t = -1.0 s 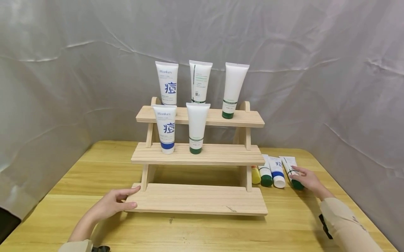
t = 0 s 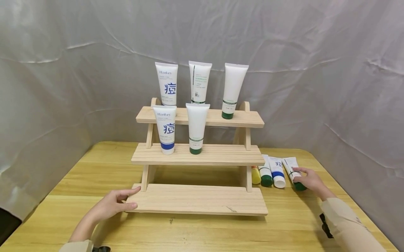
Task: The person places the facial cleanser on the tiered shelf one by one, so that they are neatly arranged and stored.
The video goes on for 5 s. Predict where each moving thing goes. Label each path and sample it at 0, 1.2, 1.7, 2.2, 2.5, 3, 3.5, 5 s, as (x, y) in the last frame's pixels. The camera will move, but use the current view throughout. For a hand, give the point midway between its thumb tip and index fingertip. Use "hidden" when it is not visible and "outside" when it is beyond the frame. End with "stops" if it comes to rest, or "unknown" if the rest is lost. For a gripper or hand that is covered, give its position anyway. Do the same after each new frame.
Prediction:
white tube with green cap and green cross lines: (294, 173) (303, 155) (294, 148) (282, 144) (274, 138) (257, 131) (239, 128) (232, 130)
right hand: (295, 174) (297, 157) (289, 154) (281, 148) (272, 145) (253, 137) (235, 136) (231, 143)

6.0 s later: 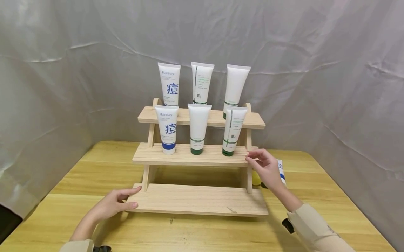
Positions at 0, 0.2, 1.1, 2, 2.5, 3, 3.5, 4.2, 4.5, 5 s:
white and blue cleanser tube: (281, 172) (281, 172) (281, 172) (281, 172) (281, 172) (280, 172) (278, 171) (281, 175) (283, 174) (290, 172)
right hand: (249, 156) (252, 161) (279, 174) (285, 169) (282, 169) (279, 170) (278, 170) (279, 173) (282, 173) (285, 172)

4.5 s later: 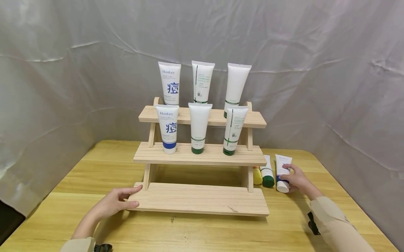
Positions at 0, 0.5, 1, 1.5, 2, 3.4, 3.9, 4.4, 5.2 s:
white and blue cleanser tube: (283, 173) (291, 171) (298, 170) (297, 167) (284, 167) (223, 168) (200, 172) (182, 172) (164, 172)
right hand: (283, 172) (286, 171) (293, 171) (295, 170) (282, 171) (222, 174) (198, 178) (180, 179) (164, 182)

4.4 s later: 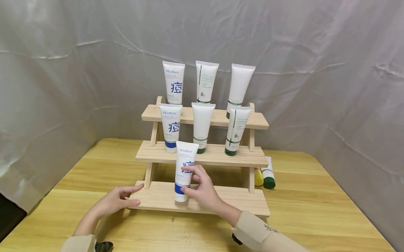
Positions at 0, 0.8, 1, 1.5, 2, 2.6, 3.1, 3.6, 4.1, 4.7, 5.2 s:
white and blue cleanser tube: (184, 172) (165, 171) (163, 174) stops
right hand: (182, 178) (165, 181) (164, 185) (166, 187) (175, 183) (188, 185) (203, 183) (221, 183) (240, 185) (262, 182) (269, 174)

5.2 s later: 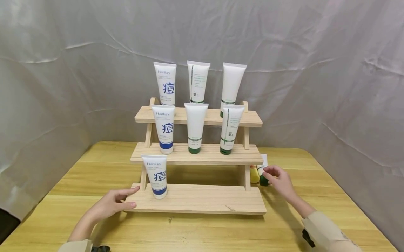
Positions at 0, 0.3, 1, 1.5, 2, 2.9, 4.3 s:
plain white tube with green cap: (262, 169) (262, 169) (263, 170) (263, 169) (267, 172) (272, 175) (281, 158)
right hand: (264, 172) (267, 166) (264, 164) (264, 166) (265, 168) (271, 170) (282, 158)

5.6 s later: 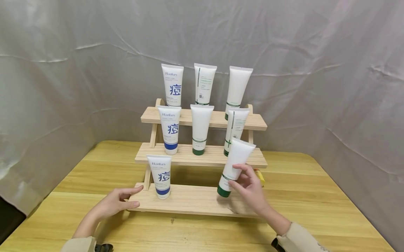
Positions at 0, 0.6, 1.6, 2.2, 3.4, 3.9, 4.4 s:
plain white tube with green cap: (234, 167) (209, 171) (196, 177) stops
right hand: (232, 174) (207, 177) (199, 186) (206, 186) (254, 186) (267, 175) (265, 170)

